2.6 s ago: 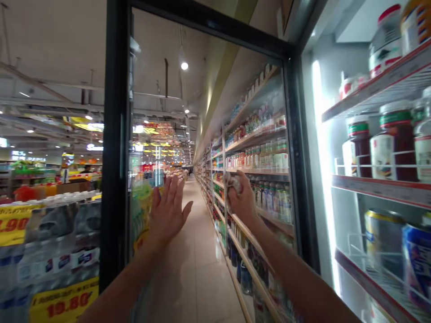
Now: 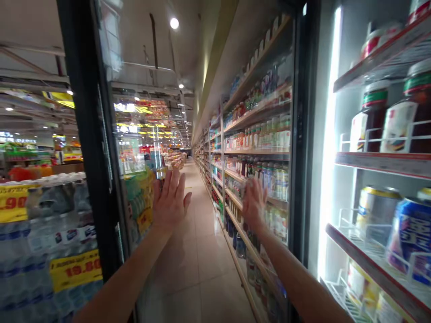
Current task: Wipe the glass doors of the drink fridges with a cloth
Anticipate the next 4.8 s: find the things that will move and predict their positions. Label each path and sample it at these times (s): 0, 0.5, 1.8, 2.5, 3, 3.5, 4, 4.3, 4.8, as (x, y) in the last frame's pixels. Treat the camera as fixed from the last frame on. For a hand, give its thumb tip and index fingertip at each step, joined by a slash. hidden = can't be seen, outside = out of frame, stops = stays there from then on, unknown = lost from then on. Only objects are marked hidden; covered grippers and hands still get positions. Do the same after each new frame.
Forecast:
small white cloth: (251, 184) (271, 184) (237, 195) (264, 203) (249, 197) (244, 182) (247, 155) (225, 144) (207, 138)
left hand: (188, 194)/(184, 174) (193, 219)/(190, 202) (197, 219)/(195, 202) (202, 221)/(201, 204) (202, 220)/(200, 204) (201, 220)/(200, 203) (197, 208)/(195, 190) (183, 175)/(174, 152) (181, 175)/(172, 154)
right hand: (243, 198)/(240, 184) (258, 195)/(261, 181) (233, 209)/(232, 194) (253, 215)/(255, 202) (249, 207)/(248, 192) (251, 187)/(247, 174) (246, 164)/(242, 150) (231, 156)/(226, 140) (220, 143)/(210, 132)

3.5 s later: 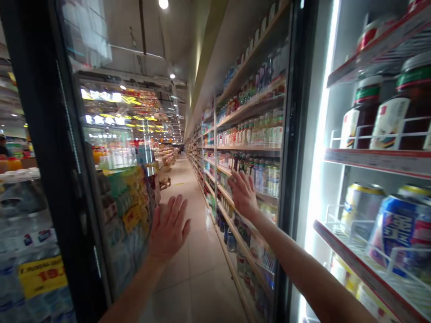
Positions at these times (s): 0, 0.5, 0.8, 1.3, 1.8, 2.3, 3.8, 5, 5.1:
small white cloth: (235, 179) (238, 150) (215, 137) (195, 130) (194, 122) (161, 128) (176, 244) (228, 192) (227, 186)
black-framed glass fridge door: (190, 167) (190, 165) (190, 164) (188, 159) (189, 161) (193, 159) (197, 173) (184, 167) (185, 166)
left hand: (188, 218)/(186, 201) (183, 206)/(180, 187) (167, 170)/(155, 143) (164, 170)/(152, 146) (164, 170)/(153, 146) (172, 163)/(161, 138) (161, 243)/(178, 238) (224, 218)/(232, 209) (224, 210)/(232, 199)
right hand: (242, 184)/(238, 170) (237, 160)/(233, 144) (221, 150)/(216, 133) (210, 136)/(199, 123) (205, 130)/(192, 117) (164, 144)/(164, 113) (207, 142)/(202, 120) (242, 169)/(243, 146) (244, 171)/(244, 150)

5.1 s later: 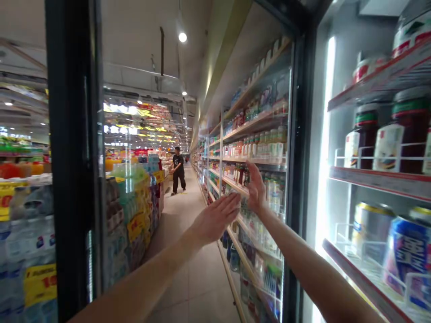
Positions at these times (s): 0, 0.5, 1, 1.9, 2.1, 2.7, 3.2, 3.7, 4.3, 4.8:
small white cloth: (234, 199) (247, 206) (245, 172) (197, 115) (231, 179) (192, 142) (195, 196) (182, 231) (217, 233) (231, 239)
black-framed glass fridge door: (197, 179) (195, 176) (196, 175) (196, 175) (198, 176) (204, 178) (208, 181) (209, 183) (208, 179) (207, 180)
left hand: (231, 223)/(239, 213) (243, 210)/(251, 202) (240, 187)/(249, 178) (215, 155)/(219, 143) (220, 178)/(229, 171) (196, 170)/(204, 159) (181, 200)/(195, 193) (168, 250)/(184, 243) (206, 248)/(217, 240) (225, 245)/(235, 238)
right hand: (250, 186)/(251, 166) (262, 186)/(267, 169) (262, 189)/(267, 171) (257, 189)/(262, 172) (256, 189)/(259, 172) (254, 188)/(256, 173) stops

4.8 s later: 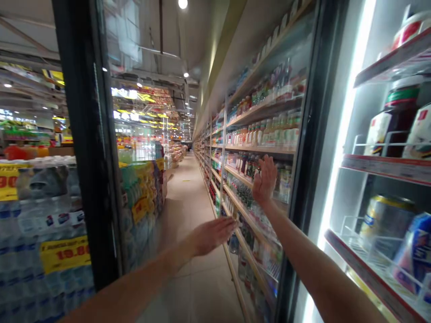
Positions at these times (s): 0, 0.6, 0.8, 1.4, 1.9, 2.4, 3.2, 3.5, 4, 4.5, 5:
small white cloth: (232, 223) (210, 190) (238, 189) (248, 186) (240, 194) (235, 198) (224, 207) (270, 183) (234, 171) (282, 138) (270, 124)
left hand: (225, 230)/(235, 223) (212, 206)/(206, 179) (201, 219)/(194, 193) (203, 211)/(195, 190) (205, 212)/(196, 190) (205, 213)/(196, 190) (203, 210)/(196, 189) (203, 210)/(196, 190) (203, 210)/(196, 189) (203, 210)/(195, 188) (192, 195)/(192, 176)
right hand: (258, 173)/(258, 159) (213, 203)/(212, 188) (248, 201)/(242, 191) (249, 195)/(255, 182) (236, 203)/(239, 189) (237, 205)/(235, 191) (239, 210)/(233, 199) (264, 196)/(268, 183) (249, 176)/(244, 161) (265, 152)/(265, 136) (260, 136)/(263, 118)

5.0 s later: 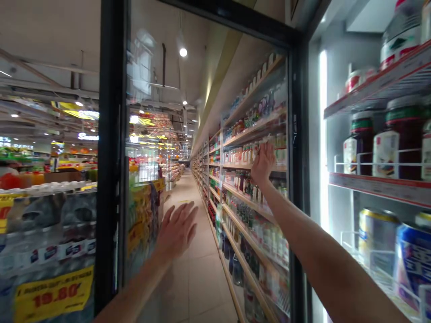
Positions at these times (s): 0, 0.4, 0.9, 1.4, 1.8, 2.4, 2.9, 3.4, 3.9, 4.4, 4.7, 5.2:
small white cloth: (262, 150) (264, 137) (223, 142) (211, 188) (207, 207) (206, 200) (251, 184) (269, 193) (250, 203) (224, 214) (217, 205) (227, 188)
left hand: (195, 220)/(195, 201) (187, 201)/(175, 177) (175, 199)/(174, 180) (172, 202)/(172, 183) stops
right hand: (254, 160)/(255, 145) (251, 151)/(250, 136) (227, 160)/(218, 148) (220, 197)/(208, 192) (215, 213)/(201, 207) (217, 207)/(208, 193) (241, 200)/(239, 185) (257, 207)/(259, 190) (252, 216)/(252, 201) (232, 221)/(226, 208) (228, 212)/(223, 197) (233, 199)/(226, 185)

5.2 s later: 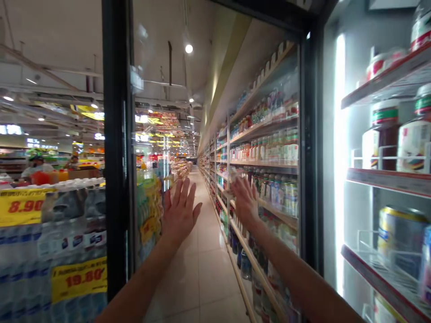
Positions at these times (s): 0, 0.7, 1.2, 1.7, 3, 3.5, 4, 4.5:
small white cloth: (235, 183) (250, 158) (233, 158) (221, 160) (241, 165) (220, 167) (177, 162) (195, 216)
black-framed glass fridge door: (215, 184) (215, 181) (216, 180) (217, 179) (227, 180) (226, 183) stops
right hand: (241, 194)/(235, 180) (254, 171)/(251, 157) (244, 164)/(236, 151) (221, 174)/(218, 157) (243, 173)/(248, 156) (240, 173)/(244, 155) (236, 174)/(237, 157) (237, 174)/(238, 156)

